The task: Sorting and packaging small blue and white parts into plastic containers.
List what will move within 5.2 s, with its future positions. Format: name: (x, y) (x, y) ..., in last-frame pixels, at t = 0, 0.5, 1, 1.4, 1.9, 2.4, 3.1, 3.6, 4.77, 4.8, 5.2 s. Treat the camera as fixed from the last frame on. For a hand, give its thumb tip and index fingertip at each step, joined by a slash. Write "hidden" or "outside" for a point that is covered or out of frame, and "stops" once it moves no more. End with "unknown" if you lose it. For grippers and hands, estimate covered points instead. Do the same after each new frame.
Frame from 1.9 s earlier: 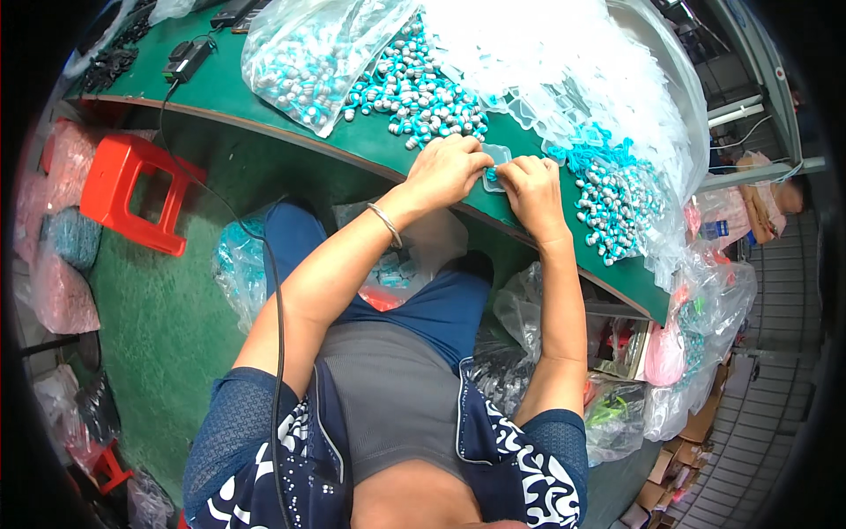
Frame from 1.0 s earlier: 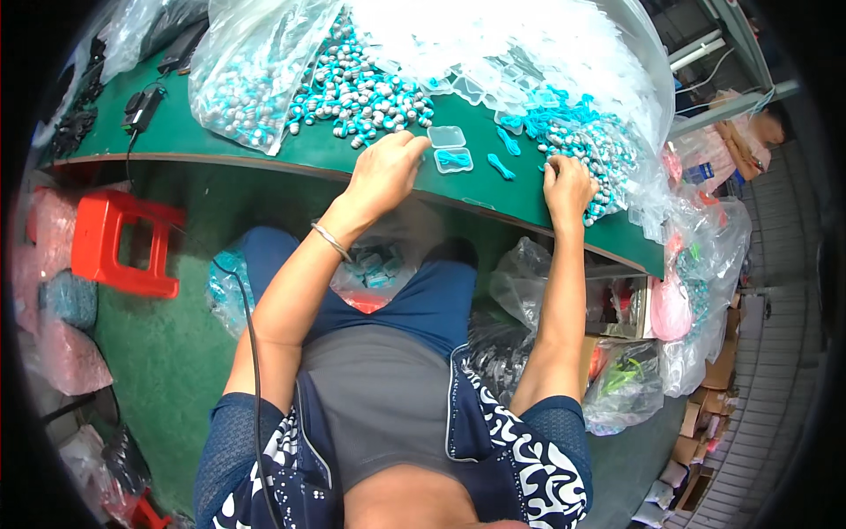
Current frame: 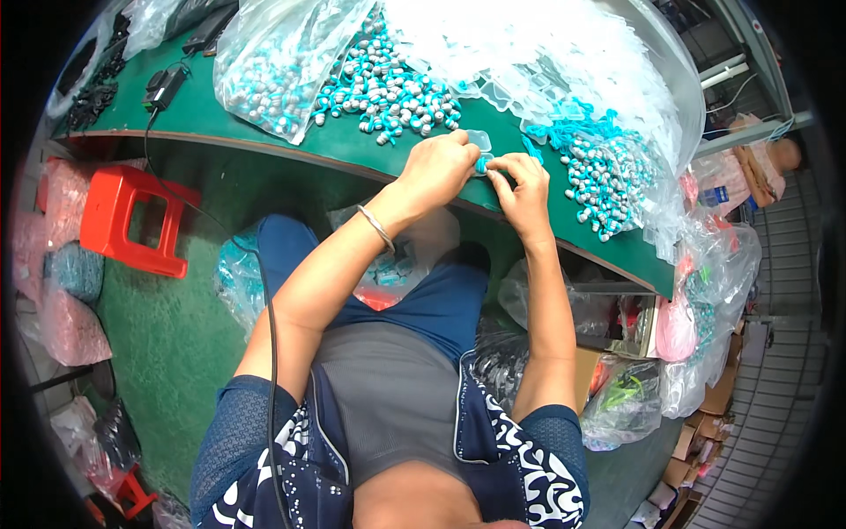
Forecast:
clear hinged plastic case: (481, 151) (480, 151) (482, 149) (482, 153) (480, 170) (476, 169) (472, 170) (472, 182) hidden hidden hidden
clear hinged plastic case: hidden hidden hidden hidden hidden hidden hidden (505, 109) (462, 166) (462, 167) (475, 163)
left hand: (470, 170)/(468, 161) (470, 163)/(470, 156) (469, 171)/(473, 161) (470, 180)/(475, 153) (468, 182)/(477, 144) (469, 174)/(464, 163) (467, 173)/(462, 166) (468, 192)/(465, 174) (451, 228)/(452, 220) (456, 212)/(457, 204) (465, 184)/(468, 156)
right hand: (489, 174)/(490, 168) (489, 169)/(489, 164) (492, 167)/(491, 164) (498, 147)/(495, 134) (492, 162)/(497, 151) (475, 176)/(478, 161) (475, 183)/(475, 166) (520, 104)/(524, 85) (456, 193)/(465, 165) (457, 192)/(465, 167) (521, 174)/(528, 157)

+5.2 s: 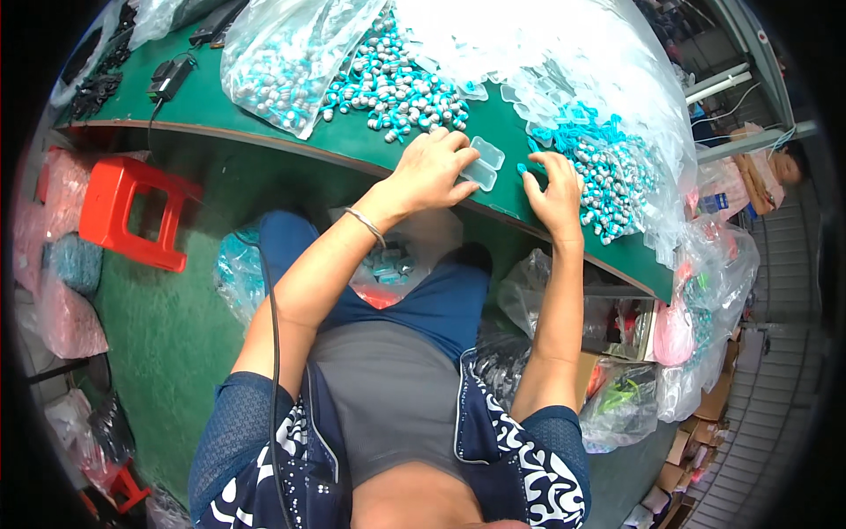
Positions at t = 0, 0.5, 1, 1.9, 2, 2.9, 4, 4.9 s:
bundled blue cord: (527, 168) (479, 166) (474, 167) (478, 172) (478, 172) (478, 172) (478, 172) (487, 175)
blue and white earplug: hidden hidden hidden hidden hidden hidden (459, 152) (482, 172)
blue and white earplug: hidden hidden hidden hidden hidden (564, 186) (547, 182) (491, 173)
left hand: (471, 185)/(474, 157) (470, 187)/(471, 156) (472, 187)/(472, 156) (459, 128)/(463, 122) (460, 126)/(461, 123) (444, 154)/(457, 148) (453, 162)/(449, 152) (473, 177)/(477, 166)
right hand: (525, 176)/(533, 160) (483, 179)/(491, 169) (482, 176)/(487, 170) (514, 177)/(515, 170) (524, 182)/(524, 176) (563, 192)/(565, 182) (547, 187)/(553, 179) (488, 185)/(493, 179)

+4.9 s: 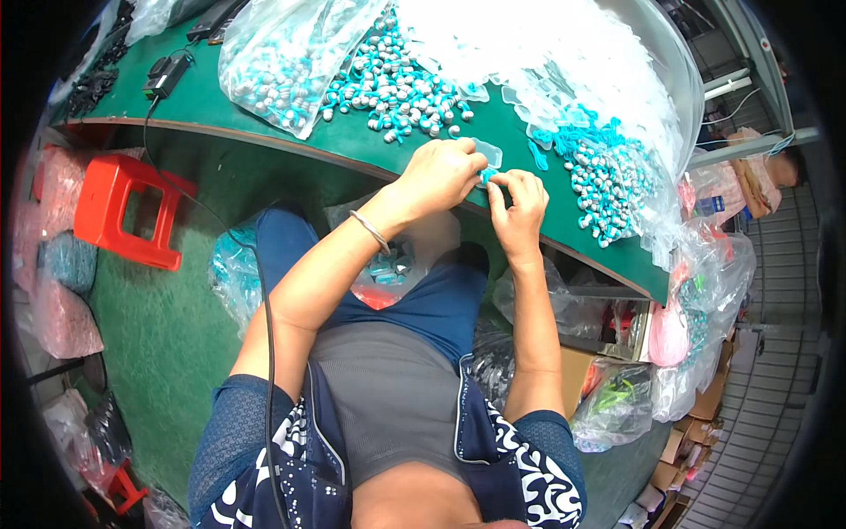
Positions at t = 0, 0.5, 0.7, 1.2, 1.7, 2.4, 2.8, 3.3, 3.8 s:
clear hinged plastic case: (486, 164) (486, 163) (488, 164) (488, 179) (484, 179) (460, 241) hidden hidden hidden
clear hinged plastic case: hidden hidden hidden hidden hidden hidden (504, 140) (497, 151) (498, 161)
left hand: (474, 178)/(478, 167) (474, 185)/(485, 169) (472, 185)/(482, 159) (476, 189)/(486, 154) (478, 182)/(468, 174) (451, 251)/(447, 234) (403, 282)/(400, 271) (464, 160)/(474, 144) (486, 179)/(486, 169)
right hand: (488, 187)/(493, 181) (492, 186)/(497, 178) (504, 162)/(505, 151) (496, 186)/(501, 169) (482, 186)/(484, 170) (533, 140)/(539, 138) (500, 161)/(505, 159) (494, 164)/(496, 155) (522, 167)/(521, 158)

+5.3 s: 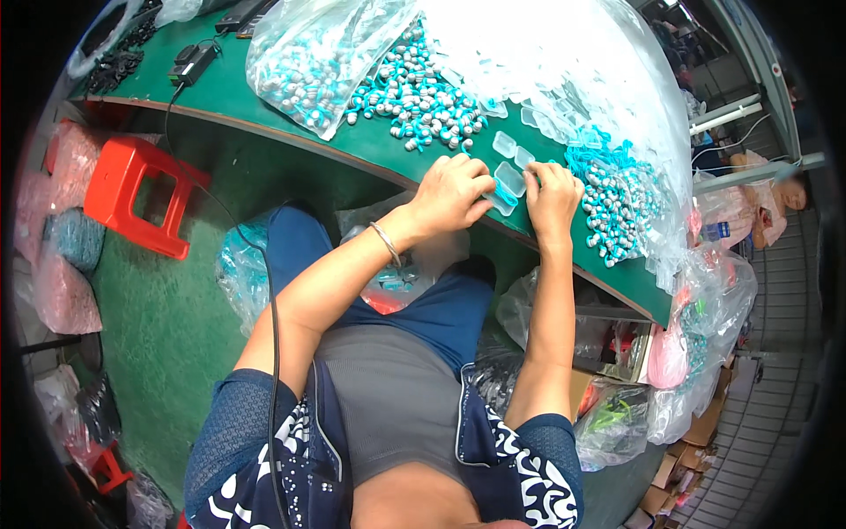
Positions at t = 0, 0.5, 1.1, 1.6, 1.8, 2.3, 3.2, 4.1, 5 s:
blue and white earplug: hidden hidden (473, 165) (473, 168) (473, 168) (476, 168) (497, 191) (494, 192) hidden
blue and white earplug: hidden hidden hidden (566, 198) (566, 195) (571, 193) (507, 198) (507, 205) hidden
left hand: (487, 204)/(489, 190) (472, 150)/(476, 146) (467, 165)/(466, 162) (463, 171)/(467, 165) (463, 170)/(466, 164) (466, 172)/(469, 166) (487, 193)/(494, 182) (489, 204)/(496, 177) (486, 206)/(505, 183)
right hand: (526, 176)/(529, 168) (583, 202)/(585, 196) (580, 184)/(581, 184) (562, 205)/(565, 201) (563, 203)/(571, 200) (571, 198)/(575, 197) (505, 207)/(510, 205) (521, 194)/(530, 180) (513, 217)/(518, 199)

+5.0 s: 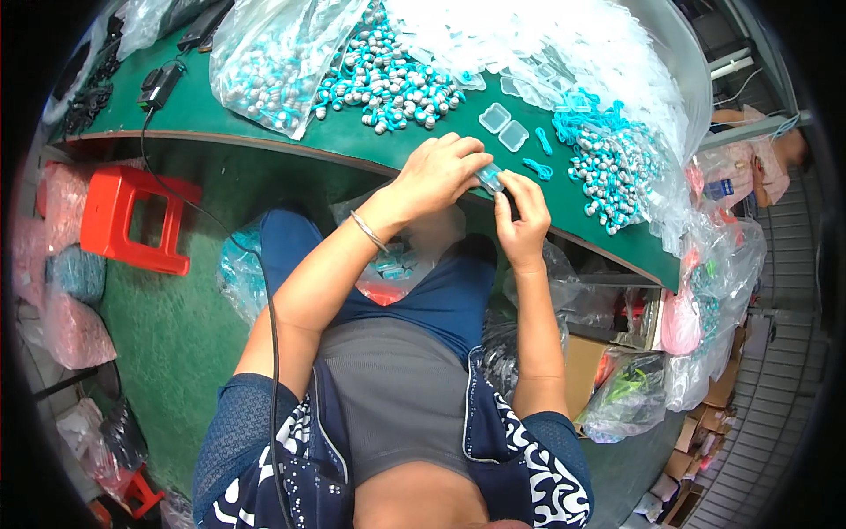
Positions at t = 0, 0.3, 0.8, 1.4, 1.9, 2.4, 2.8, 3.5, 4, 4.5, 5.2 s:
clear hinged plastic case: (504, 127) (504, 127) (504, 127) (504, 127) (504, 127) (482, 134) (482, 131) (480, 148) (486, 153) stops
bundled blue cord: (538, 169) (538, 169) (538, 169) (538, 169) hidden hidden hidden hidden (534, 165) (488, 149) (483, 159)
left hand: (473, 184)/(490, 158) (474, 183)/(490, 155) (474, 183)/(487, 153) (477, 177)/(478, 161) (472, 174)/(472, 157) (391, 273)/(395, 259) (384, 268)/(391, 253) (467, 172)/(477, 137) (471, 177)/(479, 144) stops
right hand: (503, 192)/(506, 173) (506, 202)/(511, 182) (496, 206)/(506, 183) (489, 181)/(494, 164) (498, 162)/(498, 152) (471, 148)/(489, 150) (482, 149)/(487, 148) (488, 145)/(495, 146) (533, 172)/(537, 158) (493, 158)/(498, 149) (494, 163)/(500, 157)

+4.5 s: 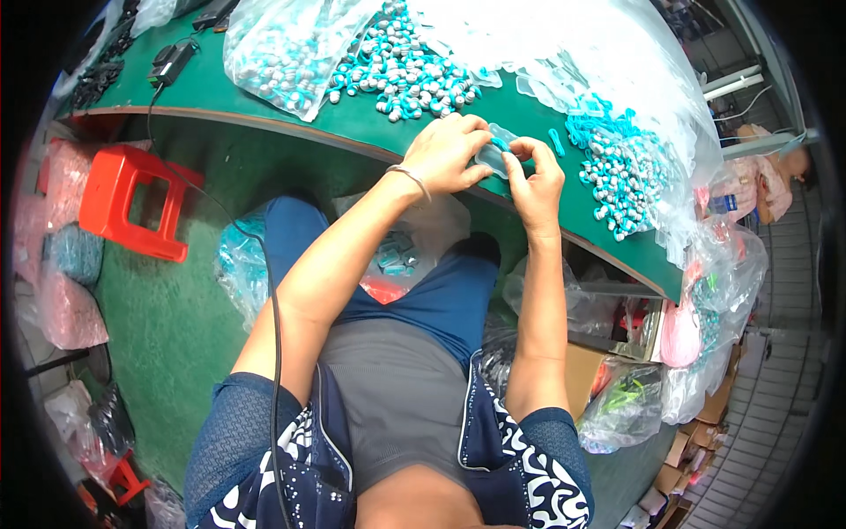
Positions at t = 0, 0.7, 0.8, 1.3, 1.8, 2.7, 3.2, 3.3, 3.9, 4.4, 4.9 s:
bundled blue cord: (502, 145) (496, 156) (496, 157) (500, 159) stops
blue and white earplug: hidden hidden hidden hidden (463, 129) (449, 139) (464, 135) (480, 143) (494, 158) (497, 162) hidden
blue and white earplug: hidden hidden hidden hidden hidden hidden (572, 187) (549, 179) (507, 161) stops
left hand: (484, 172)/(488, 140) (486, 173)/(489, 141) (486, 172)/(488, 141) (443, 119)/(447, 107) (458, 131)/(460, 121) (441, 141)/(443, 134) (456, 142)/(457, 135) (473, 147)/(477, 140) (481, 159)/(482, 155) (486, 172)/(498, 147) (487, 174)/(497, 151)
right hand: (505, 157)/(511, 147) (506, 162)/(512, 156) (505, 161)/(510, 153) (534, 167)/(534, 159) (554, 181)/(553, 174) (587, 178)/(583, 173) (575, 194)/(577, 190) (553, 186)/(554, 182) (504, 173)/(507, 166) (521, 170)/(524, 153) (507, 181)/(512, 157)

